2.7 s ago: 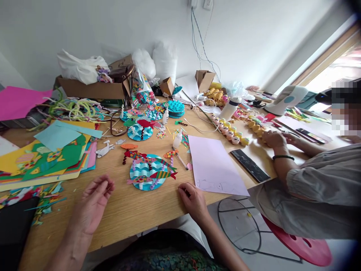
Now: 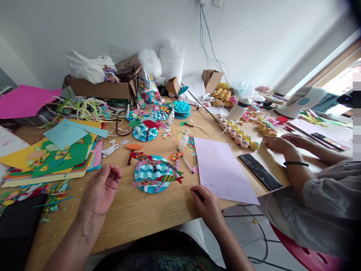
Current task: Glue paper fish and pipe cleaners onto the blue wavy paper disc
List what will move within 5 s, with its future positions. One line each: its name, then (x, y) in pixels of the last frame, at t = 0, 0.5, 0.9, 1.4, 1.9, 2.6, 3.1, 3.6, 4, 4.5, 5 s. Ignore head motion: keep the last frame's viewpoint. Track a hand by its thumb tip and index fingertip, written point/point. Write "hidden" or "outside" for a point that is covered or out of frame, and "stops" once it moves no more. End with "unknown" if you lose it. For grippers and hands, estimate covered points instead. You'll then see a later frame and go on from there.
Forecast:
left hand: (112, 162)/(113, 168) (115, 169)/(113, 170) (113, 172)/(111, 175) (112, 167)/(111, 167) (113, 171)/(114, 172) (111, 176)/(106, 174) (90, 270)/(86, 266) unknown
right hand: (193, 191)/(189, 193) (193, 194)/(189, 196) (191, 194)/(188, 196) (191, 194)/(188, 196) (190, 194)/(187, 196) (191, 194)/(188, 196) (197, 198)/(194, 200) (195, 198)/(192, 200) (193, 199)/(191, 202) (191, 200)/(189, 202) (190, 200)/(188, 203)

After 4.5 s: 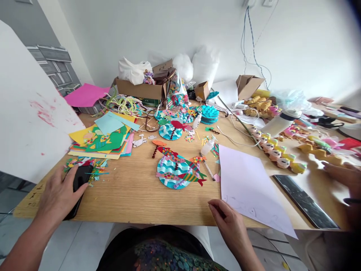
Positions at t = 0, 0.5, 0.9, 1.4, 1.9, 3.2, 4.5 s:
left hand: (88, 180)/(80, 165) (87, 175)/(83, 161) (86, 173)/(83, 161) (98, 173)/(94, 157) (166, 205)/(162, 211) (134, 142)/(135, 144) (151, 159)/(150, 158)
right hand: (210, 205)/(208, 207) (209, 204)/(206, 208) (208, 205)/(205, 209) (208, 206)/(205, 209) (207, 204)/(205, 206) (205, 195)/(202, 198) (225, 170)/(222, 168)

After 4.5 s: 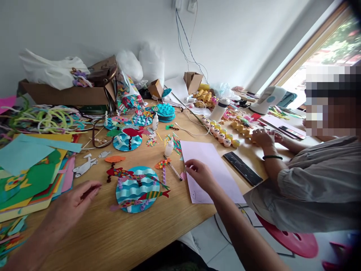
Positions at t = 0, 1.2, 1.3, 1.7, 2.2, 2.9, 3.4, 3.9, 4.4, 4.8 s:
small translucent glue bottle: (169, 148) (172, 139) (168, 139) (149, 132) (144, 119) (164, 139) (154, 148) (149, 151) (144, 153) (142, 155)
right hand: (187, 168)/(184, 167) (168, 146)/(170, 142) (165, 144)/(166, 141) (151, 135)/(148, 136) (147, 124)/(151, 119) (162, 144)/(165, 138) (151, 150)/(156, 146) (141, 158)/(147, 152) (136, 160)/(143, 156) (136, 161)/(142, 158)

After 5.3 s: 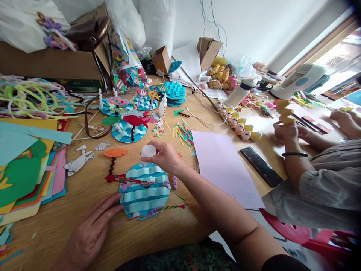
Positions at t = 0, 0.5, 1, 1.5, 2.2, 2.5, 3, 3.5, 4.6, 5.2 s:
small translucent glue bottle: (148, 154) (148, 154) (151, 150) (156, 147) (149, 152) stops
left hand: (108, 222)/(123, 207) (109, 221)/(124, 207) (109, 221)/(124, 206) (110, 221)/(125, 205) (110, 220)/(124, 205) (110, 221)/(124, 206) (105, 220)/(120, 206) (109, 219)/(126, 209) (115, 214)/(128, 206) (114, 214)/(127, 206)
right hand: (140, 160)/(146, 156) (140, 159)/(145, 157) (143, 157)/(148, 152) (148, 150)/(154, 148) (141, 161)/(147, 155) (145, 160)/(150, 155) stops

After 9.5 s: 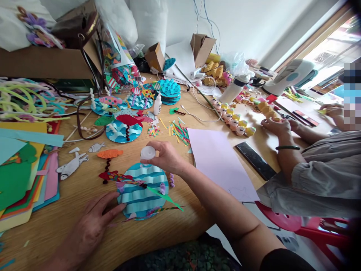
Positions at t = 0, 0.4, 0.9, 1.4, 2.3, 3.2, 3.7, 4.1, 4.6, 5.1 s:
right hand: (139, 163)/(144, 157) (139, 161)/(144, 155) (142, 158)/(147, 153) (137, 161)/(142, 156) (138, 157)/(145, 155) (140, 160)/(145, 155) (140, 160)/(140, 150) (142, 153)/(143, 147) (140, 158)/(143, 154) (140, 157)/(143, 153)

